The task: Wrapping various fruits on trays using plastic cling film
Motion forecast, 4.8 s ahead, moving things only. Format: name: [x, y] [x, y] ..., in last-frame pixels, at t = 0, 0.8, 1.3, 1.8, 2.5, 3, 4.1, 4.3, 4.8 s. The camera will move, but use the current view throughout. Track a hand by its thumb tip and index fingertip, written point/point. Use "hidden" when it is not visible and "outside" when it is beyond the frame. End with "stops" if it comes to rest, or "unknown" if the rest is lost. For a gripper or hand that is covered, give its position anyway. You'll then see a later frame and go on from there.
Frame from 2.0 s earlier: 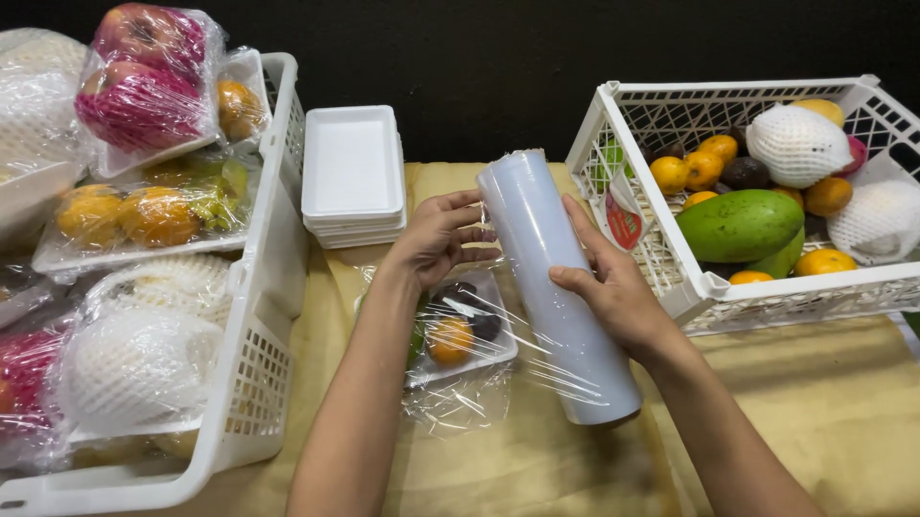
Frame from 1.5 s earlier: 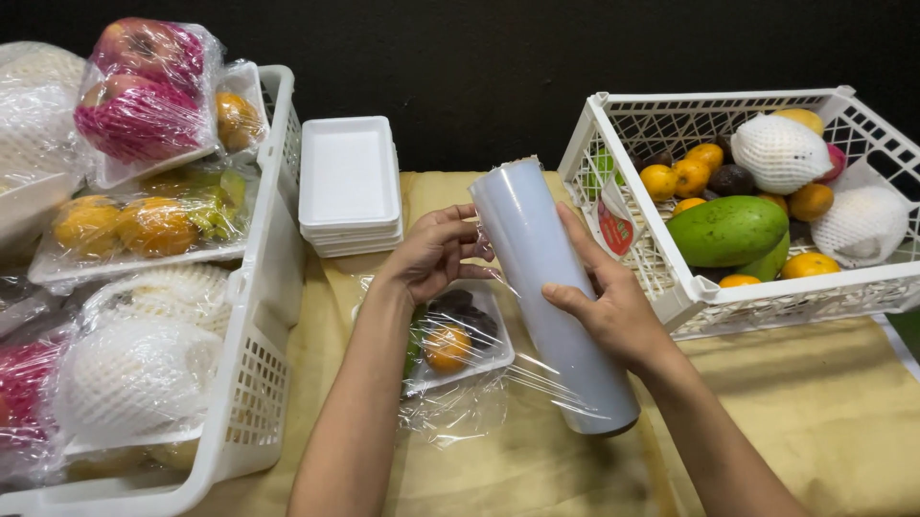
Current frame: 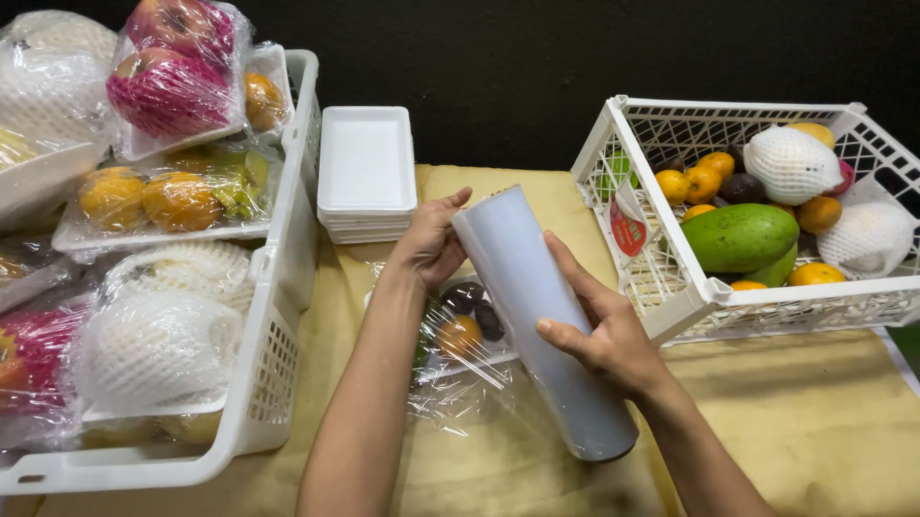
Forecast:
roll of cling film: [543, 323] [541, 327] [532, 327] [529, 338] [524, 341] [528, 340] [567, 307] [571, 304] [583, 301]
left hand: [473, 213]/[467, 196] [471, 214]/[478, 222] [462, 205]/[471, 215] [465, 222]/[474, 210] [480, 209]/[478, 207] [492, 186]/[483, 207] [488, 219]/[501, 234] [498, 224]/[501, 243] [480, 221]/[476, 225]
right hand: [540, 328]/[547, 239] [544, 336]/[546, 244] [539, 338]/[538, 244] [532, 348]/[528, 257] [523, 354]/[519, 259] [524, 348]/[523, 253] [569, 291]/[577, 210] [568, 288]/[579, 211] [576, 280]/[595, 211]

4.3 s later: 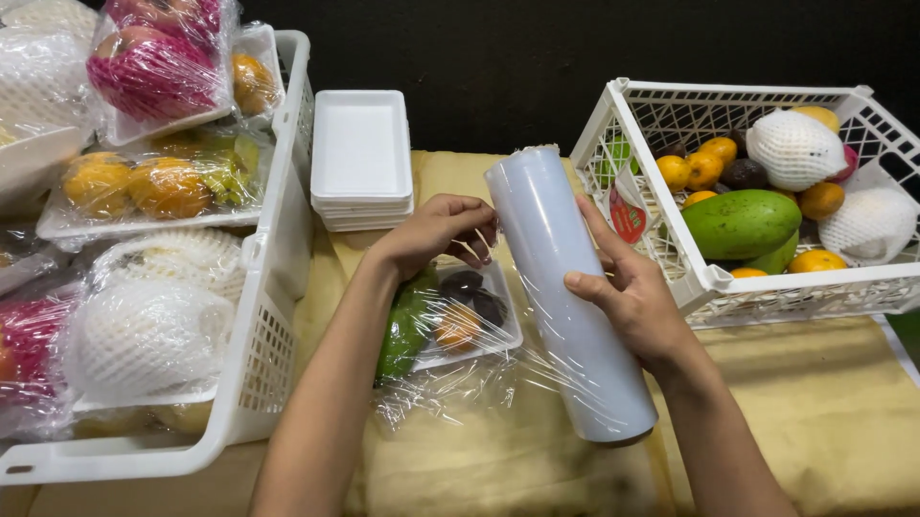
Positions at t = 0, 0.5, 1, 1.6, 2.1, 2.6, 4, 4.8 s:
roll of cling film: [569, 293] [582, 290] [597, 288] stops
left hand: [496, 211]/[499, 231] [477, 208]/[473, 212] [475, 256]/[463, 252] [467, 259]/[451, 257] [538, 375]/[497, 284] [500, 367]/[467, 283] [410, 305]/[367, 320] [410, 302]/[348, 284]
right hand: [567, 276]/[578, 198] [574, 268]/[595, 197] [571, 266]/[585, 215] [566, 268]/[575, 228] [585, 263]/[577, 229] stops

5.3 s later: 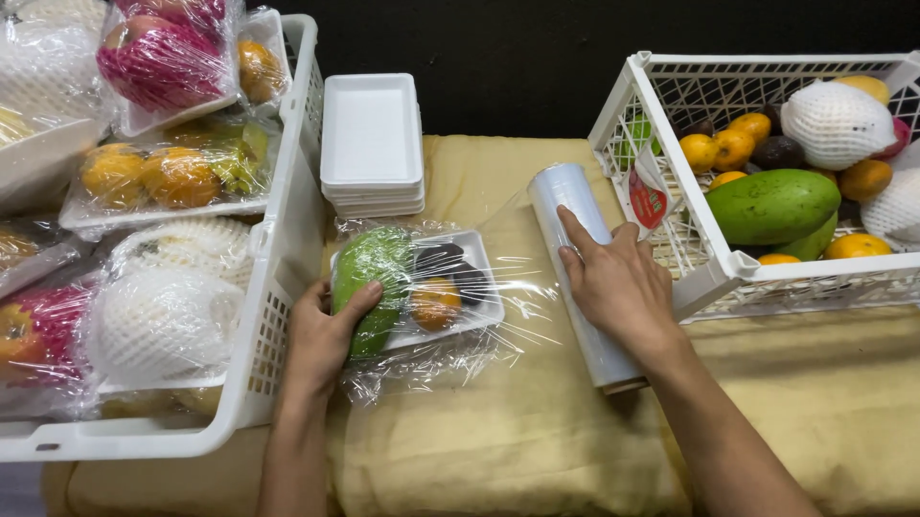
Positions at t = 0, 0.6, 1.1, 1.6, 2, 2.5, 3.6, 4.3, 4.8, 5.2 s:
left hand: [387, 280]/[361, 279] [373, 290]/[326, 275] [544, 278]/[542, 208] [546, 319]/[557, 232] [548, 319]/[559, 232] [547, 320]/[559, 233] [550, 311]/[561, 259] [558, 301]/[553, 273] [547, 316]/[534, 310] [559, 311]/[542, 301]
right hand: [565, 249]/[564, 217] [556, 244]/[557, 212] [568, 244]/[549, 210] [568, 244]/[553, 216] [557, 272]/[552, 259] [541, 283]/[571, 291] [553, 279]/[564, 277] [564, 265]/[549, 255] [551, 271]/[545, 269] [554, 272]/[545, 264]

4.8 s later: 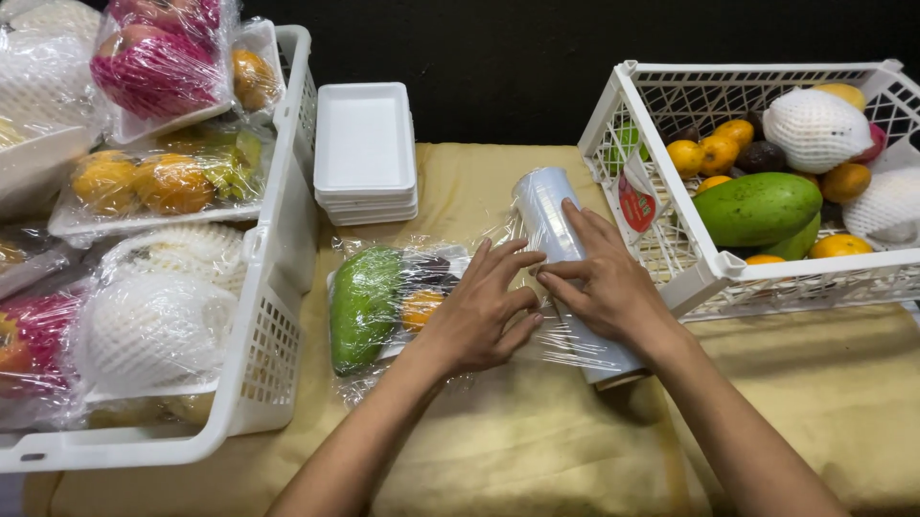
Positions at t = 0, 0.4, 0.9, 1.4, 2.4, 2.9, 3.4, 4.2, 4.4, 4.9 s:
left hand: [540, 321]/[528, 316] [553, 317]/[535, 307] [544, 326]/[525, 327] [545, 307]/[532, 309] [481, 292]/[441, 248] [477, 293]/[433, 248] [548, 295]/[532, 290] [535, 313]/[523, 308] [558, 312]/[549, 297] [552, 349]/[534, 328]
right hand: [544, 277]/[538, 275] [547, 278]/[537, 270] [548, 275]/[539, 270] [549, 288]/[545, 288] [568, 254]/[556, 221] [568, 252]/[556, 221] [563, 287]/[559, 285] [557, 271]/[570, 273] stops

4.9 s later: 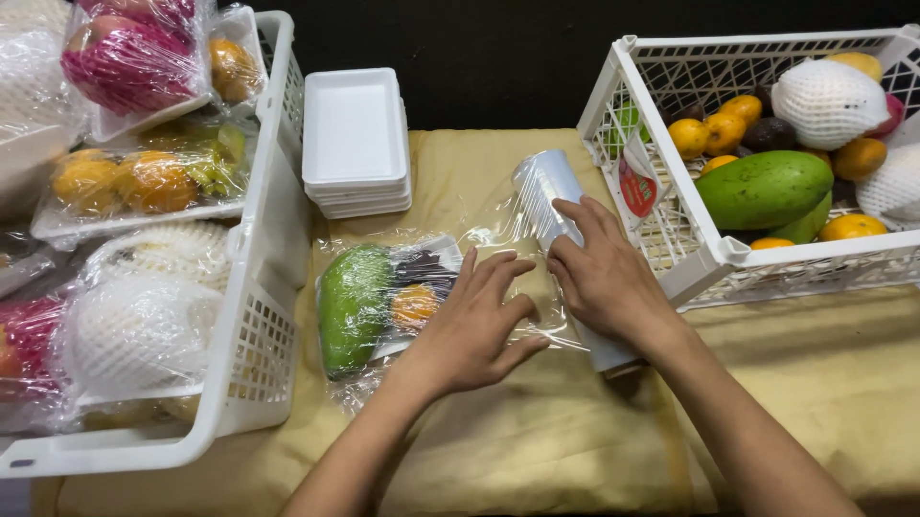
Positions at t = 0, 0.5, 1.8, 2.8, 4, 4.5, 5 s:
left hand: [543, 343]/[525, 321] [527, 376]/[517, 370] [482, 239]/[479, 244] [467, 202]/[455, 206] [438, 161]/[443, 168] [459, 154]/[463, 147] [477, 213]/[487, 151]
right hand: [548, 260]/[561, 262] [545, 265]/[558, 266] [545, 234]/[545, 239] [540, 207]/[532, 216] [522, 188]/[505, 175] [525, 209]/[513, 162] [476, 243]/[486, 254]

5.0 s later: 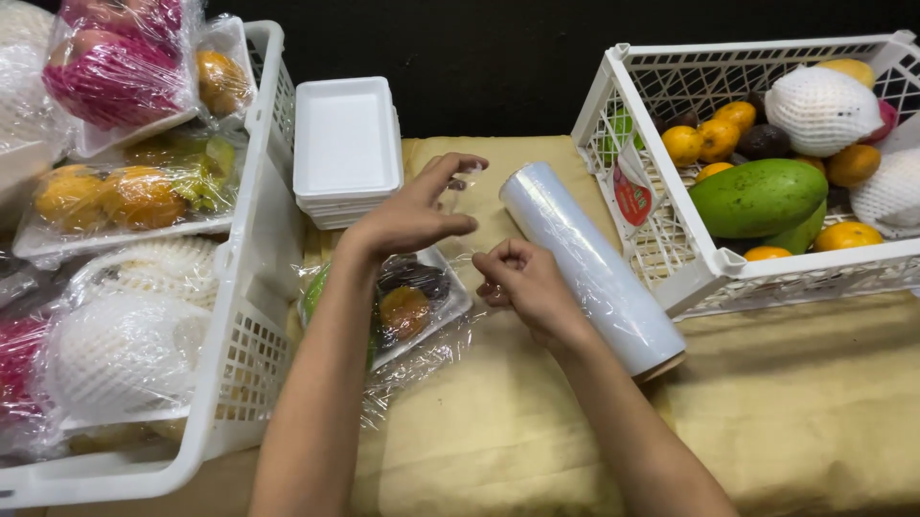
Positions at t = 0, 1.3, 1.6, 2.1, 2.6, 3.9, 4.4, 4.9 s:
left hand: [473, 226]/[483, 163] [420, 220]/[441, 205] [420, 208]/[429, 186] [421, 196]/[420, 196] [422, 222]/[415, 226] [411, 218]/[401, 225] [417, 220]/[408, 228] [419, 210]/[410, 229]
right hand: [472, 255]/[483, 266] [469, 287]/[478, 296] [470, 289]/[479, 298] [474, 294]/[483, 303] [472, 290]/[481, 299] [485, 268]/[481, 229] [391, 300]/[415, 250] [399, 304]/[413, 259]

